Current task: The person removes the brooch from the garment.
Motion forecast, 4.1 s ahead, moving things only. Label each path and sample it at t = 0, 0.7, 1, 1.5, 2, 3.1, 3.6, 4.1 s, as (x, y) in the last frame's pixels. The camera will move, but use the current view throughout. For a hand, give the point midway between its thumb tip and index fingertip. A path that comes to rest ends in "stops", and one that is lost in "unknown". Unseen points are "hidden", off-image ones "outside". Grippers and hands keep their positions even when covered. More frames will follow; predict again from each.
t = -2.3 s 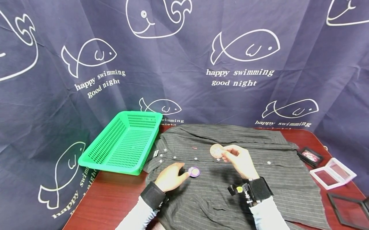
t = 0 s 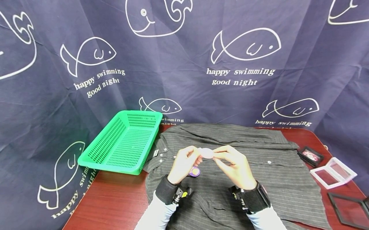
right hand: (217, 158) (220, 153) (220, 149) (214, 153) (213, 157) stops

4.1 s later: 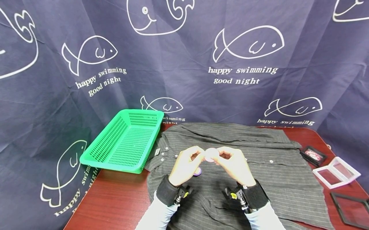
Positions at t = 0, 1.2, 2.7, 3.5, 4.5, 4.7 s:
red round brooch: (212, 155) (209, 153) (209, 153) (221, 152) (278, 147) (287, 149)
left hand: (210, 156) (208, 155) (208, 155) (211, 158) (190, 162) (188, 166)
right hand: (215, 156) (218, 152) (220, 156) (231, 154) (286, 154) (294, 155)

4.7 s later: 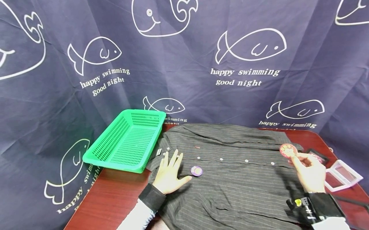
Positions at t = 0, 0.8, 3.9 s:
red round brooch: (288, 151) (319, 164) hidden
left hand: (190, 166) (188, 181) unknown
right hand: (296, 157) (328, 168) unknown

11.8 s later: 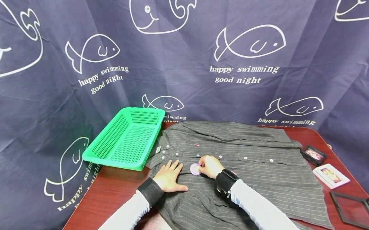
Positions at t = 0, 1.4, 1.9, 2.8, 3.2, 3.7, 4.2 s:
purple round brooch: (195, 169) (195, 168) (195, 168) (195, 172) (197, 174) (196, 175) (196, 177)
left hand: (188, 177) (195, 174) unknown
right hand: (204, 170) (203, 167) (202, 170) (204, 174) (204, 177) (203, 179) (202, 180)

